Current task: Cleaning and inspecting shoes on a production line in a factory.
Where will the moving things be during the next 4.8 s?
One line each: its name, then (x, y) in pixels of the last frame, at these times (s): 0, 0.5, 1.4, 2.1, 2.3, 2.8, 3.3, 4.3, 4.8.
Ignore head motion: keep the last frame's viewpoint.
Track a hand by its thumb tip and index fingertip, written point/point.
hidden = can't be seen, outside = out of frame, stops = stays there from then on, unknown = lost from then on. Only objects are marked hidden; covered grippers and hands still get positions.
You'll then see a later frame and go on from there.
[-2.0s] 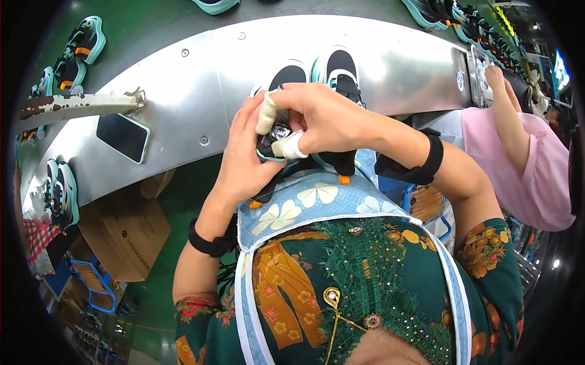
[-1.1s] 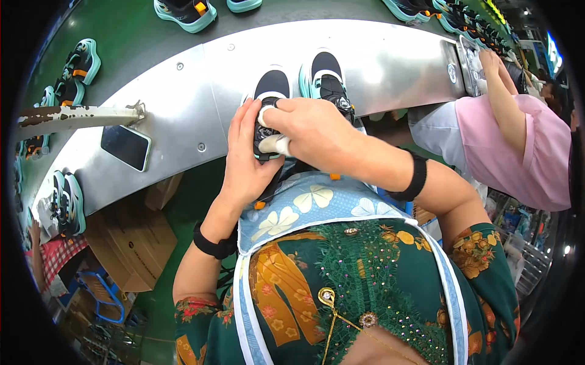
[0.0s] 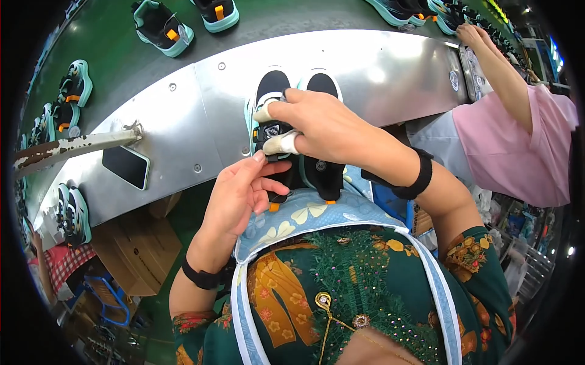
black and mint sneaker: (271, 135) (272, 138) (276, 40) (202, 11) stops
black and mint sneaker: (323, 132) (323, 132) (325, 58) (239, 13) stops
black and mint sneaker: (163, 27) (163, 27) (163, 27) (173, 71) (190, 110) (192, 122) (192, 122) (230, 131) (235, 134)
black and mint sneaker: (217, 13) (217, 13) (217, 13) (208, 16) (260, 108) (267, 147) (279, 134) (288, 142) (288, 142)
left hand: (257, 152)/(279, 159) (265, 152)/(280, 159) (261, 88)/(268, 68) (174, 103)/(165, 92) (191, 168)/(188, 150) (246, 155)/(242, 142) (276, 152)/(287, 156) (216, 144)/(226, 148) (261, 189)/(253, 168)
right hand: (276, 145)/(262, 118) (287, 152)/(267, 134) (339, 105)/(331, 87) (219, 71)/(223, 59) (294, 183)/(284, 168) (279, 142)/(244, 125) (295, 147)/(267, 120) (251, 140)/(215, 124) (278, 134)/(256, 113)

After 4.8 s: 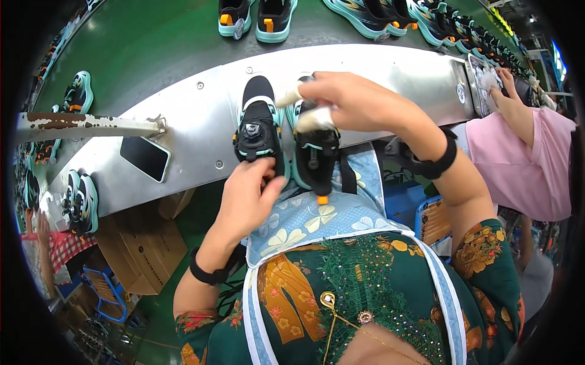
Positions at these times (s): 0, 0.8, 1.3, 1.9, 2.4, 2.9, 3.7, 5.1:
black and mint sneaker: (259, 132) (277, 143) (278, 147) (277, 145) (281, 149) (280, 140) (280, 140) (282, 147)
black and mint sneaker: (315, 141) (321, 140) (322, 138) (324, 137) (324, 137) (327, 137) stops
left hand: (281, 186)/(274, 166) (283, 151)/(289, 130) (285, 155)/(290, 128) (283, 161)/(288, 138) (277, 148)/(280, 130) (314, 149)/(329, 149) (331, 148)/(340, 149) (292, 165)/(299, 138)
right hand: (303, 132)/(283, 112) (324, 151)/(330, 127) (331, 152)/(335, 130) (326, 144)/(333, 125) (324, 150)/(324, 125) (323, 146)/(321, 128) (344, 142)/(337, 123) (294, 115)/(275, 97)

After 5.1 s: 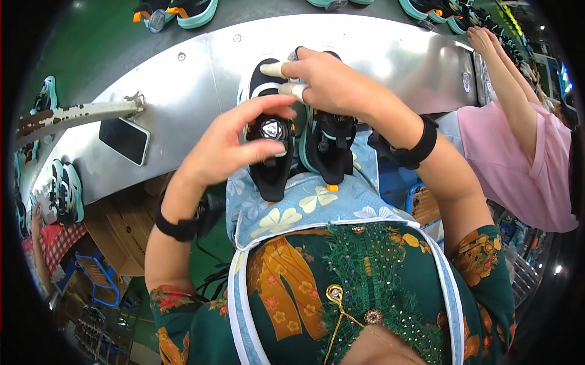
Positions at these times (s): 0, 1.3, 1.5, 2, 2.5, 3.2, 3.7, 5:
black and mint sneaker: (270, 130) (269, 136) (270, 138) (261, 98) outside outside outside outside
black and mint sneaker: (329, 128) (329, 128) (329, 128) (311, 112) outside outside outside outside
black and mint sneaker: (296, 4) (296, 4) (296, 4) (296, 4) outside (312, 28) (279, 65) (279, 65)
black and mint sneaker: hidden hidden outside outside outside (367, 51) (327, 112) (336, 112)
left hand: (281, 150)/(290, 119) (278, 153)/(257, 101) (281, 157)/(259, 101) (279, 170)/(298, 150) (202, 5)/outside outside (280, 139)/(272, 130) (321, 136)/(325, 147)
right hand: (285, 91)/(265, 71) (284, 146)/(262, 125) (290, 145)/(265, 119) (339, 146)/(332, 115) (307, 2)/outside (334, 81)/(341, 61) (373, 120)/(344, 71) (341, 131)/(329, 106)

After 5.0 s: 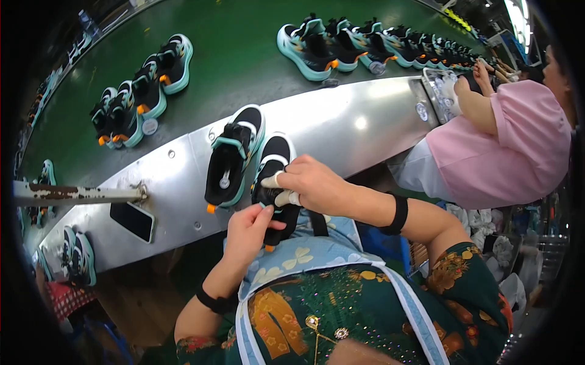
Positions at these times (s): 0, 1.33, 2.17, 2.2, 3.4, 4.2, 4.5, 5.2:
black and mint sneaker: (234, 157) (257, 171) (251, 197) (250, 197) (273, 198) (283, 192) stops
black and mint sneaker: (275, 187) (292, 203) (312, 184) (311, 183) (317, 179) (322, 180) (330, 179) (329, 173)
left hand: (270, 207)/(278, 215) (258, 198)/(250, 195) (267, 195)/(270, 188) (264, 194)/(266, 185) (278, 201)/(284, 179) (330, 200)/(338, 197) (331, 191)/(344, 192) (340, 185)/(353, 186)
right hand: (281, 201)/(266, 184) (269, 176)/(267, 161) (318, 192)/(326, 176) (319, 191)/(327, 174) (325, 189)/(318, 170) (334, 194)/(327, 176) (342, 191)/(334, 176) (347, 178)/(350, 161)

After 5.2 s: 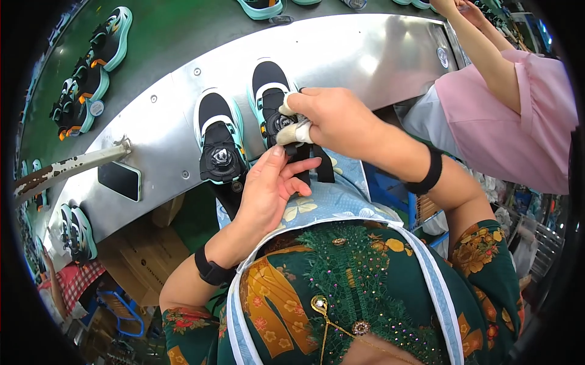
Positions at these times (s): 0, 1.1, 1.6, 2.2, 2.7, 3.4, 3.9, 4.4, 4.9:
black and mint sneaker: (220, 148) (231, 150) (229, 151) (232, 154) (238, 146) (239, 149) (227, 150) (220, 154) (223, 149)
black and mint sneaker: (279, 123) (299, 128) stops
left hand: (276, 144)/(300, 143) (220, 180)/(209, 143) (226, 160)/(218, 140) (247, 177)/(249, 153) (254, 169)/(247, 132) (252, 165)/(251, 137) (260, 171)/(214, 124) (248, 169)/(211, 127) (258, 216)/(258, 183)
right hand: (287, 135)/(292, 112) (248, 171)/(230, 161) (231, 100)/(225, 83) (223, 113)/(213, 83) (228, 110)/(220, 82) (227, 109)/(220, 80) (244, 168)/(224, 150) (244, 165)/(229, 154) (317, 102)/(307, 82)

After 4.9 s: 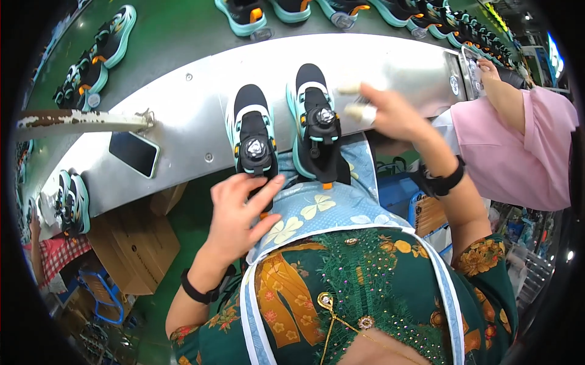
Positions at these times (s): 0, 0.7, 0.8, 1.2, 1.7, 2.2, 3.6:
black and mint sneaker: (253, 141) (150, 2) (148, 23) (149, 30) stops
black and mint sneaker: (315, 123) outside (180, 5) (182, 0) stops
black and mint sneaker: (243, 16) (243, 16) (243, 16) (233, 14) (244, 89) stops
black and mint sneaker: (291, 9) (291, 9) (291, 9) (285, 14) (305, 127) (316, 135) (338, 134)
left hand: (273, 211)/(281, 179) (171, 25)/(168, 19) (173, 21)/(172, 18) (259, 32)/(259, 22) (274, 156)/(270, 146) (283, 136)/(279, 141) (333, 151)/(335, 160)
right hand: (344, 114)/(337, 94) (309, 30)/(309, 6) (301, 21)/outside (300, 36)/(302, 26) (359, 158)/(332, 132) (331, 142)/(311, 118) (342, 140)/(355, 125)

